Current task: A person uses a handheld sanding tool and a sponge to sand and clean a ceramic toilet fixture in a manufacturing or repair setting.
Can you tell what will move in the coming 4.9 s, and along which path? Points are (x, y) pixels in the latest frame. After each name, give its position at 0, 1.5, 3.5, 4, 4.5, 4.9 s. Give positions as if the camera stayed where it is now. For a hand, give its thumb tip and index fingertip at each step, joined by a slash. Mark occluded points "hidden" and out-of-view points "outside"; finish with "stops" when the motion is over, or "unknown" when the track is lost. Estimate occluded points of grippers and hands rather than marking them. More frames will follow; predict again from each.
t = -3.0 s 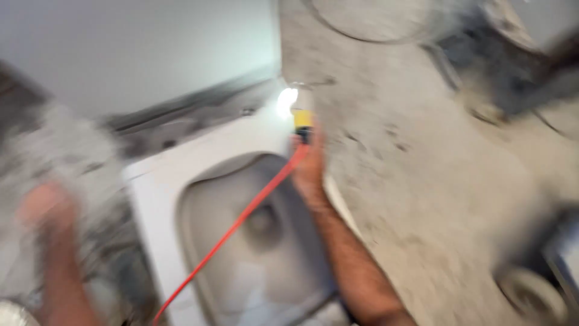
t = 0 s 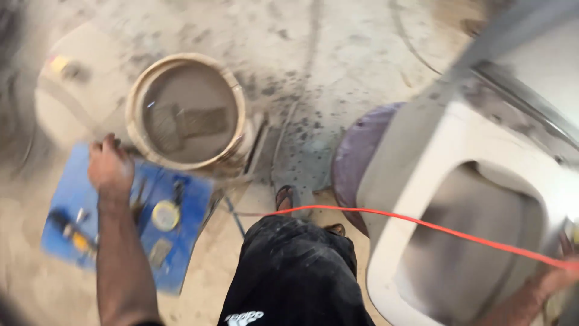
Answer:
yellow work lamp with red cord: hidden outside outside outside (569, 224) outside
yellow sponge: (165, 128) hidden (173, 82) (265, 94) (389, 109) (523, 126)
left hand: (124, 151)/(118, 137) (427, 81)/(433, 69) (184, 105)/(161, 86) (260, 90)/(267, 62) unknown

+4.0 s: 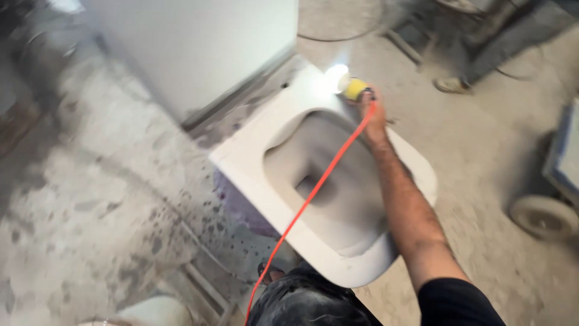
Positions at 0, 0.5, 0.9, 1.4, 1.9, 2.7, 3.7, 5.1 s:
yellow work lamp with red cord: (353, 88) (345, 92) (349, 98) (349, 101) (347, 102) (351, 97) stops
yellow sponge: (128, 309) (180, 215) (228, 129) (287, 69) (205, 205) (286, 86) (346, 53) (191, 121)
right hand: (365, 91)/(362, 85) (356, 100)/(357, 91) (362, 106)/(363, 93) (359, 111)/(360, 96) (358, 109)/(358, 98) (358, 107)/(358, 94) (358, 105)/(360, 89) (362, 104)/(362, 92)

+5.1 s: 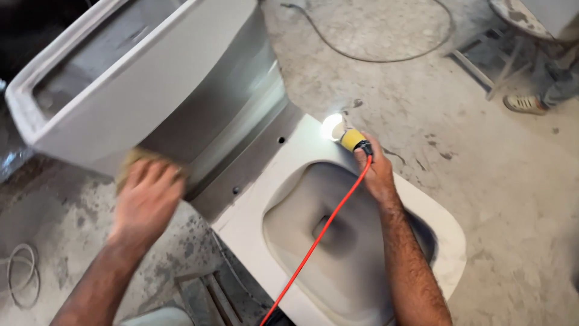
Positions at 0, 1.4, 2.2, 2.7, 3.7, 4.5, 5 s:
yellow work lamp with red cord: (349, 138) (347, 134) (347, 133) (346, 130) (340, 141) (345, 233) (301, 225)
yellow sponge: (149, 168) (138, 196) (262, 45) (167, 205) (204, 166) outside outside
ceramic toilet with tank: (269, 172) (269, 172) (269, 172) (269, 172) (271, 155) (287, 125) (288, 117)
left hand: (168, 194)/(175, 175) (145, 200)/(141, 185) (283, 59)/(284, 37) (180, 219)/(187, 197) (210, 171)/(204, 156) (122, 325)/outside outside
right hand: (355, 148)/(362, 133) (356, 144)/(362, 130) (353, 146)/(360, 128) (359, 138)/(361, 124) (356, 162)/(361, 134) (360, 252)/(367, 224) (302, 246)/(316, 222)

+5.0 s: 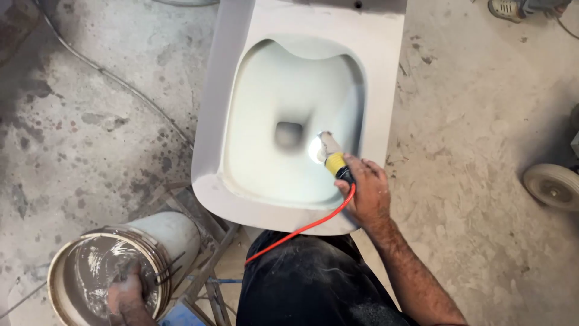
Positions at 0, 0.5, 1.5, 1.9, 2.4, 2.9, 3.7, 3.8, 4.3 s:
yellow work lamp with red cord: (333, 159) (319, 186) (341, 139) (298, 167) (271, 175) (428, 188) (506, 165) (506, 166) (508, 186)
yellow sponge: (129, 271) (73, 256) (246, 80) (213, 237) (178, 320) (209, 209) (220, 212) (127, 253) (306, 172)
ceramic toilet with tank: (317, 23) (336, 23) (363, 75) (337, 74) (361, 104) stops
left hand: (139, 265)/(120, 281) (68, 248)/(58, 252) (237, 79)/(240, 73) (201, 250)/(207, 234) outside (214, 228)/(201, 209) (224, 228)/(235, 211) (146, 260)/(149, 242) (297, 192)/(286, 131)
right hand: (336, 182)/(349, 156) (340, 212)/(329, 172) (361, 167)/(346, 130) (322, 189)/(302, 158) (292, 200)/(282, 162) (441, 252)/(456, 194) (512, 227)/(544, 181) (516, 231)/(546, 182) (509, 256)/(552, 210)

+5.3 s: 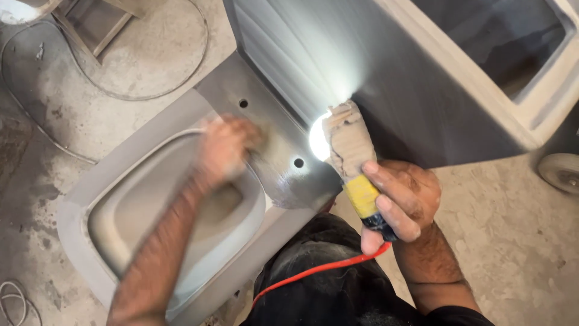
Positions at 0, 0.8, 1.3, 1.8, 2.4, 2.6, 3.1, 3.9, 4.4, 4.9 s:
yellow work lamp with red cord: (356, 177) (304, 200) (256, 193) (250, 186) (254, 193) (262, 185) (281, 187) (285, 172) (281, 153) (276, 154)
yellow sponge: (252, 138) (240, 303) outside outside outside (120, 270) (149, 173) (137, 279) (273, 161) (266, 188)
left hand: (243, 148)/(258, 141) (229, 322)/(239, 302) outside outside outside (135, 303)/(108, 272) (169, 190)/(166, 182) (106, 310)/(116, 263) (274, 176)/(261, 151) (257, 197)/(259, 171)
right hand: (364, 249)/(387, 195) (342, 251)/(337, 187) (273, 203)/(272, 162) (256, 199)/(263, 157) (272, 215)/(268, 166) (271, 222)/(272, 181) (306, 223)/(297, 185) (304, 214)/(305, 170) (294, 200)/(304, 152) (290, 200)/(303, 149)

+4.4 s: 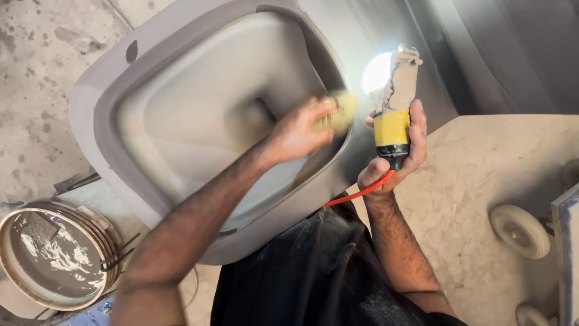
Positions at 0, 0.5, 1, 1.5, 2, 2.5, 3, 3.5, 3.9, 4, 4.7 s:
yellow work lamp with red cord: (393, 113) (387, 112) (393, 119) (353, 123) (300, 144) (277, 148) (287, 137) (311, 140) (326, 126) (327, 124) (312, 122)
yellow sponge: (337, 111) (323, 136) (270, 93) (239, 230) (134, 152) (67, 244) (87, 248) (164, 187) (267, 105) (294, 49) (149, 93)
left hand: (328, 126)/(329, 94) (311, 140)/(321, 115) (275, 113)/(257, 66) (231, 239)/(249, 236) (143, 162)/(115, 142) (82, 246)/(50, 253) (97, 243)/(81, 247) (41, 230)/(16, 225) (250, 132)/(261, 108) (278, 81)/(291, 57) (164, 122)/(154, 91)
right hand: (380, 167)/(418, 125) (379, 165)/(420, 121) (384, 174)/(425, 129) (375, 166)/(387, 115) (321, 176)/(324, 130) (296, 170)/(300, 129) (298, 154)/(301, 122) (319, 163)/(323, 128) (314, 160)/(331, 127) (324, 161)/(336, 125) (329, 164)/(324, 123)

